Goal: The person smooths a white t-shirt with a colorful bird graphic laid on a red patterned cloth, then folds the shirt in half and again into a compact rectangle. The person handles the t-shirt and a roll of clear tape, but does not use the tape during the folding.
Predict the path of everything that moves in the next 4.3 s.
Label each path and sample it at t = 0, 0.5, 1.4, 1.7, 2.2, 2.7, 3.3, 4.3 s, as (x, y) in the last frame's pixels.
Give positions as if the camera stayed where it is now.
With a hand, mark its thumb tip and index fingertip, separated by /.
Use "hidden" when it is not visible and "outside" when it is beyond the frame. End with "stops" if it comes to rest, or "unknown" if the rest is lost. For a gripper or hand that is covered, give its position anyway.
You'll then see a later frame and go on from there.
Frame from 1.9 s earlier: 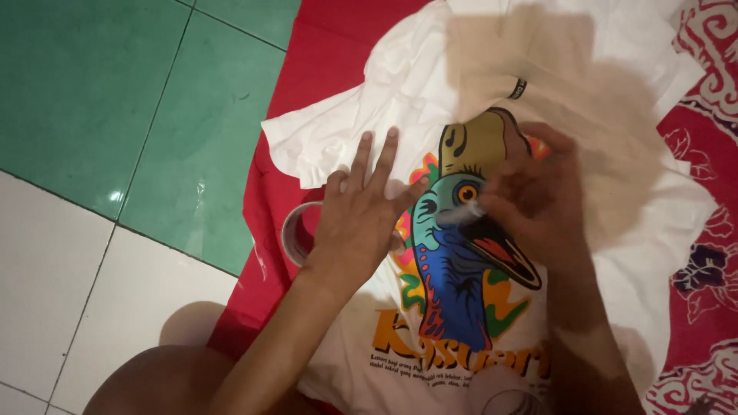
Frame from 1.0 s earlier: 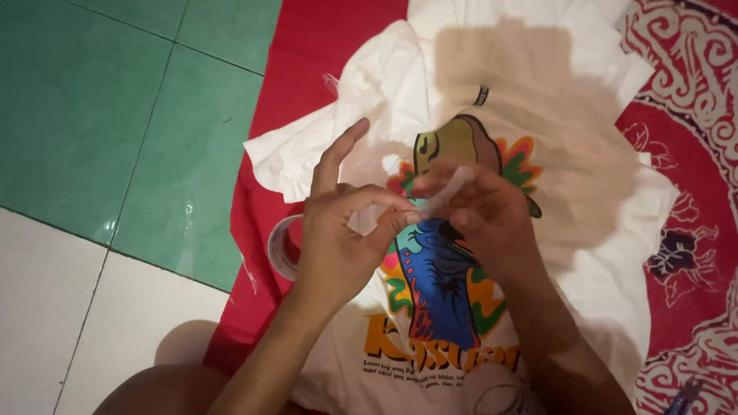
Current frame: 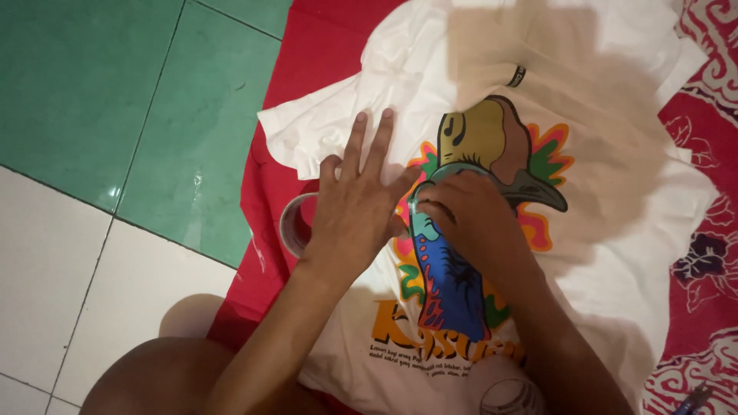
strip of clear tape: (417, 202) (417, 203) (437, 199) (412, 203) (418, 203) (420, 200) (436, 205) (427, 208)
left hand: (403, 228)/(416, 169) (402, 228)/(417, 168) (403, 234)/(421, 172) (404, 231)/(421, 171) (403, 228)/(425, 168) (403, 234)/(422, 169) (403, 234)/(423, 169) (420, 240)/(442, 171)
right hand: (425, 202)/(424, 208) (417, 210)/(427, 202) (447, 198)/(453, 199) (422, 201)/(428, 208) (417, 207)/(429, 199) (427, 203)/(432, 204) (453, 204)/(446, 209) (435, 215)/(447, 206)

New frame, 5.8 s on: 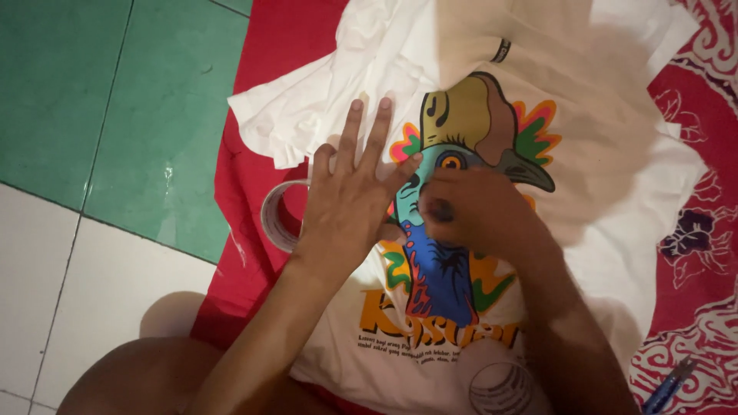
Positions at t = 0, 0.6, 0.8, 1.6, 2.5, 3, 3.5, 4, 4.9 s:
strip of clear tape: (420, 191) (416, 184) (416, 181) (431, 171) (433, 181) (412, 184) (414, 182) (439, 199) (415, 192)
right hand: (436, 221)/(441, 222) (422, 193)/(433, 189) (425, 185)/(435, 187) (440, 165)/(448, 167) (442, 183)/(454, 193) (420, 188)/(426, 190) (419, 191)/(429, 184) (456, 207)/(447, 204) (407, 222)/(416, 173)

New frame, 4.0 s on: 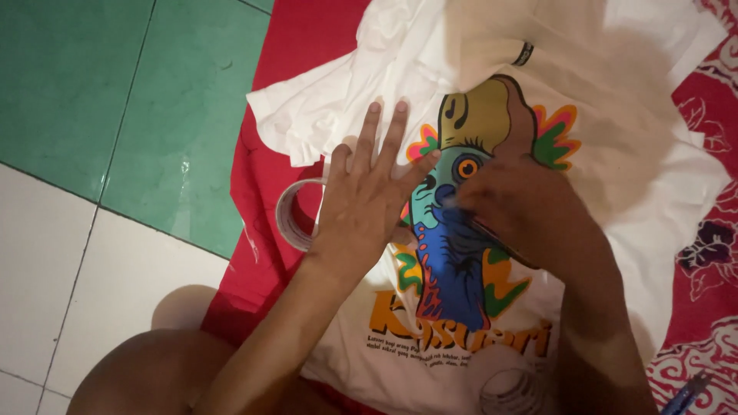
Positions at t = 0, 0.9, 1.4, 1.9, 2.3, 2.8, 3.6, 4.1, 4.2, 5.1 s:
strip of clear tape: (452, 202) (429, 194) (439, 179) (441, 177) (467, 218) (468, 179) (437, 175) (423, 220) stops
left hand: (415, 242)/(440, 151) (410, 238)/(440, 150) (413, 243)/(437, 152) (412, 243)/(437, 152) (412, 247)/(436, 151) (427, 228)/(432, 152) (409, 236)/(433, 153) (411, 245)/(434, 150) (411, 243)/(432, 152) (413, 250)/(434, 153)
right hand: (470, 210)/(461, 207) (420, 224)/(431, 174) (438, 200)/(459, 188) (446, 197)/(460, 180) (474, 213)/(514, 214) (487, 162)/(512, 146) (441, 196)/(446, 166) (405, 251)/(434, 213) (407, 228)/(435, 212) (430, 216)/(430, 219)

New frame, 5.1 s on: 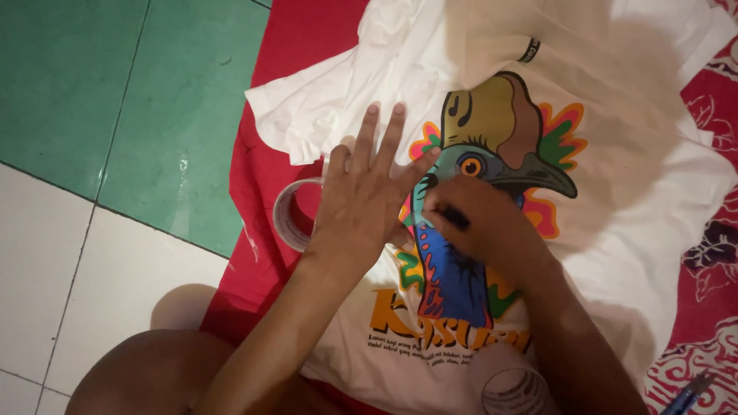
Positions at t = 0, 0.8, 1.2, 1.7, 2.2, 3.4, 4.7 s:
strip of clear tape: (423, 214) (436, 205) (576, 126) hidden hidden hidden hidden
left hand: (414, 248)/(436, 150) (409, 243)/(435, 148) (408, 245)/(435, 149) (407, 246)/(434, 152) (403, 239)/(438, 153) (403, 243)/(438, 148) outside
right hand: (432, 214)/(432, 217) (440, 209)/(445, 202) (573, 135)/(611, 120) (449, 246)/(426, 230) (468, 226)/(435, 208) (476, 238)/(429, 203) outside

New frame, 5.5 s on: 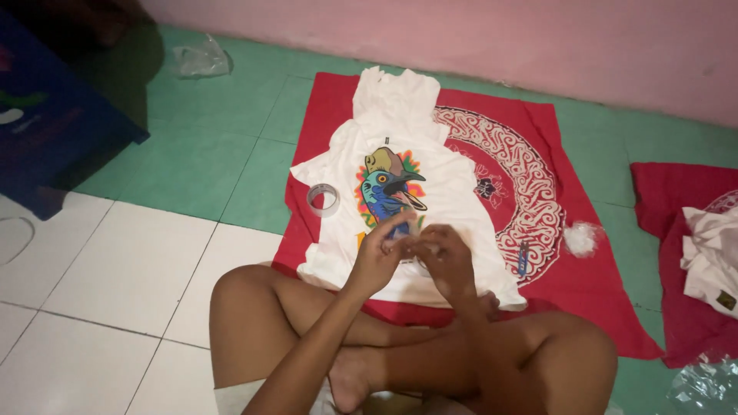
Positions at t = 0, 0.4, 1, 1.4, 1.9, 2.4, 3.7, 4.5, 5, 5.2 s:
strip of clear tape: (407, 241) (420, 235) (611, 180) (590, 236) hidden hidden hidden hidden hidden hidden
roll of clear tape: (433, 255) (433, 255) (432, 254) (432, 231) (420, 218) (242, 193) (238, 198) stops
left hand: (409, 242)/(414, 212) (427, 235)/(420, 233) (426, 279)/(437, 252) (433, 251)/(428, 243) (417, 236)/(413, 236) (249, 204)/(247, 202) (363, 194)/(373, 167) (374, 217)/(366, 175) stops
right hand: (412, 247)/(415, 244) (434, 233)/(439, 229) (604, 190)/(622, 175) (602, 241)/(598, 231) (599, 252)/(619, 251) (604, 239)/(630, 225) (379, 206)/(376, 181) (370, 213)/(364, 198) (384, 199)/(384, 178) (385, 195)/(387, 174)

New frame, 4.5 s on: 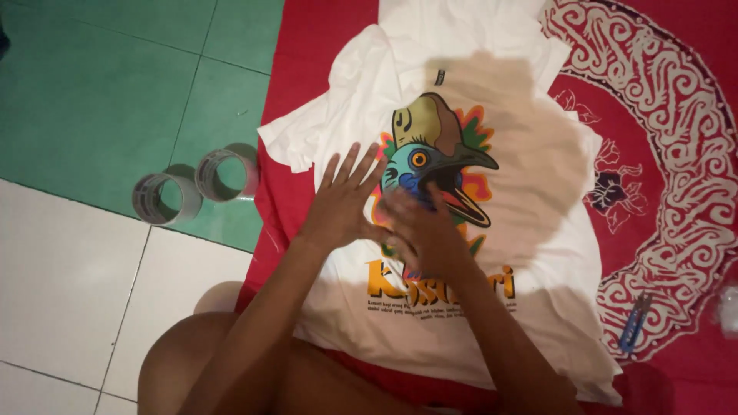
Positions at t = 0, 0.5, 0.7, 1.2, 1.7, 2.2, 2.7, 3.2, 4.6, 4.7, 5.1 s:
white t-shirt with bird graphic: (442, 190) (442, 190) (442, 190) (442, 190) (442, 190) (442, 190) (442, 190) (442, 190) outside outside hidden
left hand: (394, 244)/(386, 159) (395, 245)/(386, 158) (395, 245)/(385, 158) (396, 211)/(392, 169) (380, 203)/(379, 157) (376, 213)/(378, 158) (370, 206)/(377, 158) (372, 209)/(377, 157) outside/(199, 408) unknown
right hand: (388, 238)/(379, 210) (414, 205)/(419, 166) (417, 200)/(425, 161) (408, 211)/(411, 172) (458, 197)/(481, 156) (388, 222)/(395, 178) (384, 218)/(392, 182) (375, 229)/(370, 186) unknown

